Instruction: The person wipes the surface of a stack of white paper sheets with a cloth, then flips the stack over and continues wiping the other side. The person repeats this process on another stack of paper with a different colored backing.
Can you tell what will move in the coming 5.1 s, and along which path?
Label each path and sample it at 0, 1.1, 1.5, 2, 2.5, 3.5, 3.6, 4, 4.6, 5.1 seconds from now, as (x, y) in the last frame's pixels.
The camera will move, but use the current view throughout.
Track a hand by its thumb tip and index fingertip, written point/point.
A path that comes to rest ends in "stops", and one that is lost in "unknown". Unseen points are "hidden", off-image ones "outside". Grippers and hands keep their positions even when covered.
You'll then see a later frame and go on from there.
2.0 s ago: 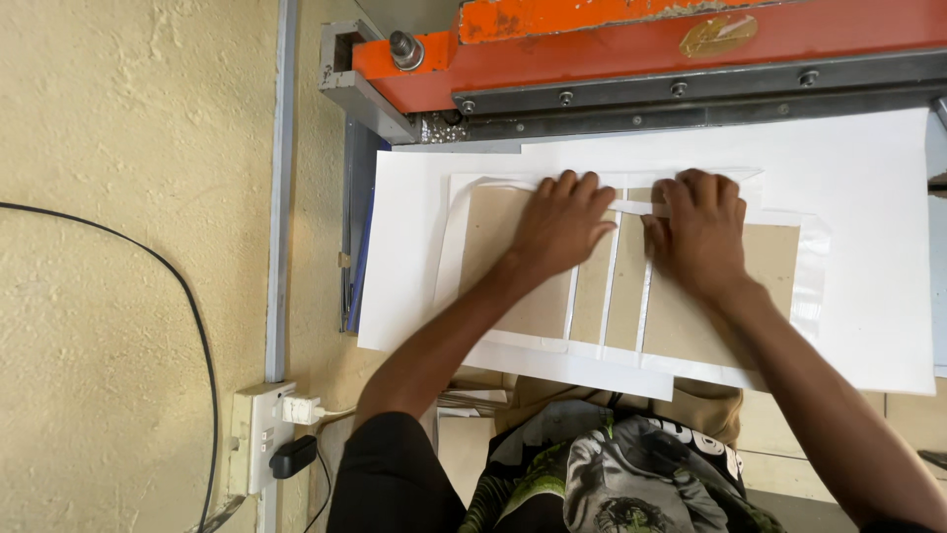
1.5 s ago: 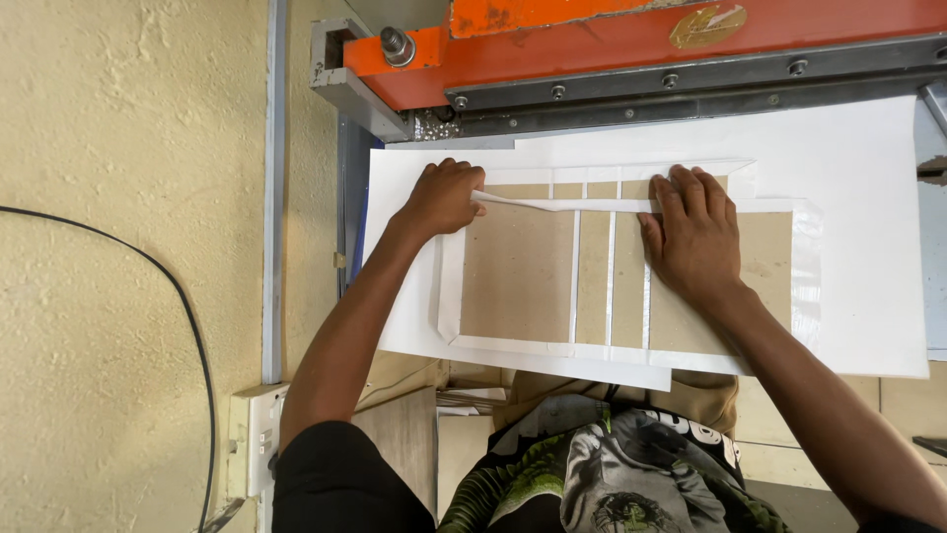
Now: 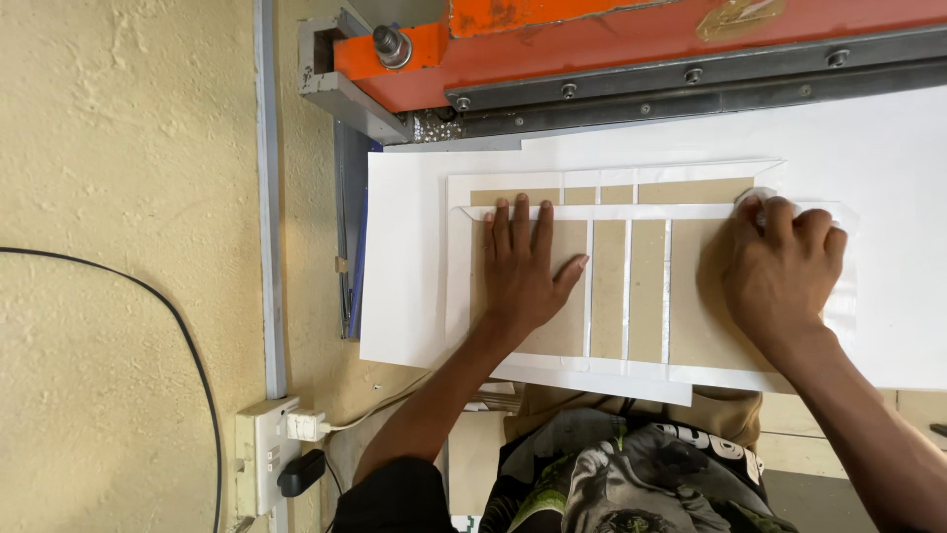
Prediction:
cardboard book cover wrapped in white paper: (645, 293) (628, 288) (633, 298) (642, 304) (632, 283) (616, 312) (618, 316) (625, 326) (605, 292) (609, 290)
crumpled grey-white cloth: (758, 201) (483, 182) (614, 179) (938, 224) (891, 163) (943, 172) stops
left hand: (589, 256)/(549, 202) (526, 264)/(520, 266) (516, 262)/(513, 268) (542, 251)/(536, 256) (804, 224)/(829, 211) (841, 240)/(803, 258) (843, 243)/(810, 261) (857, 242)/(821, 261) (788, 179)/(765, 203) (775, 176)/(755, 199)
right hand: (755, 245)/(747, 204) (504, 222)/(481, 241) (637, 233)/(575, 230) outside/(926, 208) (895, 173)/(894, 162) (849, 276)/(832, 249) (856, 264)/(839, 254) (862, 248)/(852, 267) (805, 391)/(797, 399) (819, 379)/(794, 381)

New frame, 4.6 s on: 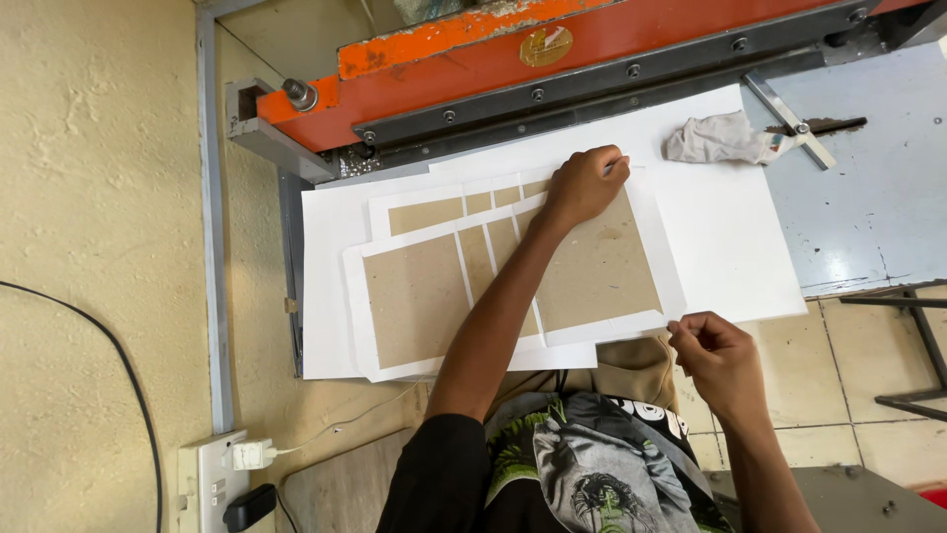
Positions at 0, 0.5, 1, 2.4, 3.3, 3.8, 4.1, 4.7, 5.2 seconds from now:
cardboard book cover wrapped in white paper: (506, 275) (510, 273) (508, 274) (498, 290) (491, 287) (492, 292) (492, 289) (485, 285) (484, 285)
crumpled grey-white cloth: (721, 141) (721, 141) (721, 141) (721, 141) (721, 141) (663, 160) (676, 250) (664, 244) (634, 250)
left hand: (624, 162)/(614, 184) (615, 161)/(608, 183) (616, 161)/(609, 182) (567, 208)/(591, 189) (608, 261)/(626, 252) (592, 259)/(616, 263) (586, 249)/(601, 260) (584, 246)/(579, 208) (575, 243)/(573, 228)
right hand: (676, 330)/(672, 338) (684, 317)/(665, 323) (680, 320)/(657, 320) (635, 302)/(654, 285) (625, 316)/(641, 291) (661, 178)/(659, 168) (648, 290)/(644, 286) (621, 262)/(617, 257) (632, 270)/(629, 268)

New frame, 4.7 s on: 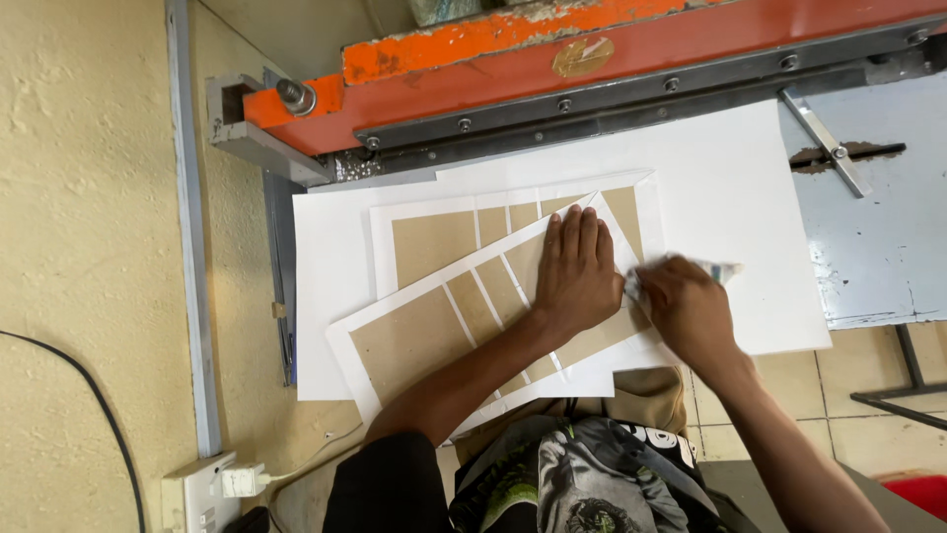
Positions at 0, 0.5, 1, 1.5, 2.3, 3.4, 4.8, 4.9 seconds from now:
cardboard book cover wrapped in white paper: (497, 308) (496, 306) (496, 306) (495, 317) (494, 338) (564, 343) (570, 316) (573, 318)
crumpled grey-white cloth: (695, 272) (668, 280) (601, 210) (681, 363) (690, 204) stops
left hand: (606, 269)/(601, 227) (596, 264)/(593, 247) (590, 258)/(590, 252) (563, 265)/(578, 247) (360, 402)/(361, 391) (390, 317)/(403, 312) (429, 412)/(436, 425) (434, 410)/(441, 429)
right hand: (641, 282)/(636, 276) (653, 291)/(650, 289) (610, 217)/(619, 222) (704, 366)/(695, 357) (445, 346)/(433, 335) (414, 315)/(402, 318) (424, 253)/(431, 252) (426, 255)/(433, 253)

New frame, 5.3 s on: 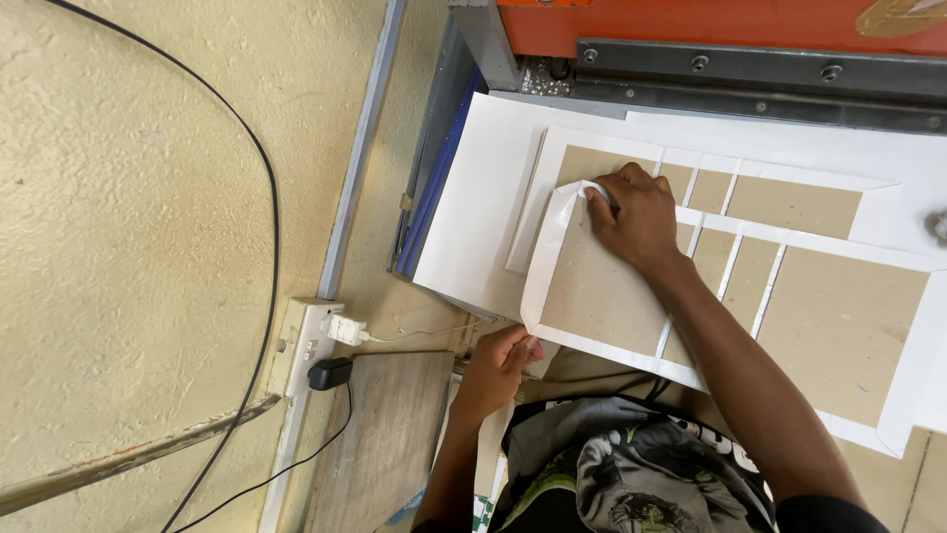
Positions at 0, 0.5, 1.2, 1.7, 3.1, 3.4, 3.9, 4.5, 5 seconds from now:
left hand: (532, 336)/(540, 355) (538, 326)/(544, 343) (542, 326)/(556, 341) (569, 333)/(554, 279) (586, 214)/(588, 174) (561, 182)/(591, 161) (601, 184)/(603, 170) (594, 188)/(603, 182) (581, 216)/(594, 228)
right hand: (590, 191)/(594, 190) (588, 188)/(592, 190) (575, 179)/(577, 190) (594, 147)/(593, 190) (601, 172)/(595, 162) (605, 171)/(596, 158) (613, 166)/(596, 156) (613, 158)/(599, 153) (581, 173)/(586, 163)

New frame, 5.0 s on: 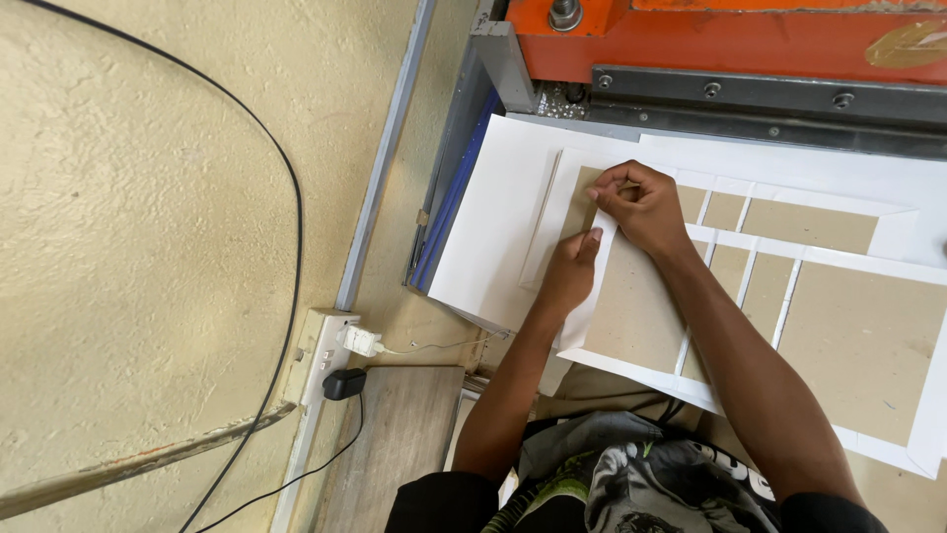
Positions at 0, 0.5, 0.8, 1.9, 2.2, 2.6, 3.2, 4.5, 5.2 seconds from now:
crumpled grey-white cloth: outside outside outside outside outside outside hidden (571, 246) (560, 343)
left hand: (593, 234)/(606, 245) (586, 248)/(594, 280) (564, 335)/(586, 360) (611, 242)/(601, 239) (608, 219)/(611, 244) (577, 341)/(583, 360) (580, 349)/(585, 353) (581, 353)/(584, 360) (576, 360)/(586, 351)
right hand: (593, 192)/(598, 183) (590, 207)/(598, 219) (583, 212)/(595, 224) (602, 191)/(610, 218) (605, 185)/(616, 226) (612, 197)/(610, 203) unknown

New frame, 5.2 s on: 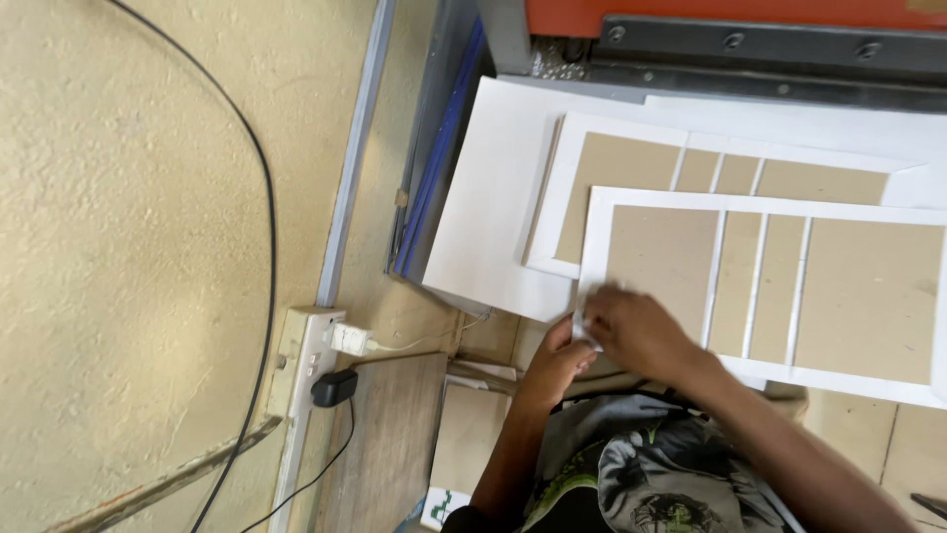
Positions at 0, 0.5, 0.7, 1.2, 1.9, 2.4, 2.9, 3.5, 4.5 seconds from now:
cardboard book cover wrapped in white paper: (764, 290) (752, 287) (755, 286) (788, 225) (708, 249) (709, 245) (709, 250) (738, 267) hidden
crumpled grey-white cloth: (583, 329) outside outside stops
stack of white-edged cardboard book covers: (722, 172) (722, 172) (722, 172) (722, 172) (722, 172) (722, 150) (723, 154) (758, 171) (773, 223)
left hand: (592, 344)/(600, 333) (583, 319)/(578, 342) (583, 312)/(572, 342) (572, 278)/(569, 296) (553, 187)/(542, 173) (579, 155)/(554, 180) (595, 150)/(565, 159) (589, 207)/(571, 151) (587, 228)/(573, 180)
right hand: (592, 331)/(590, 329) outside outside outside (898, 264)/(899, 251) (849, 255)/(891, 256) (851, 256)/(886, 261) (900, 278)/(910, 258) (934, 302)/outside

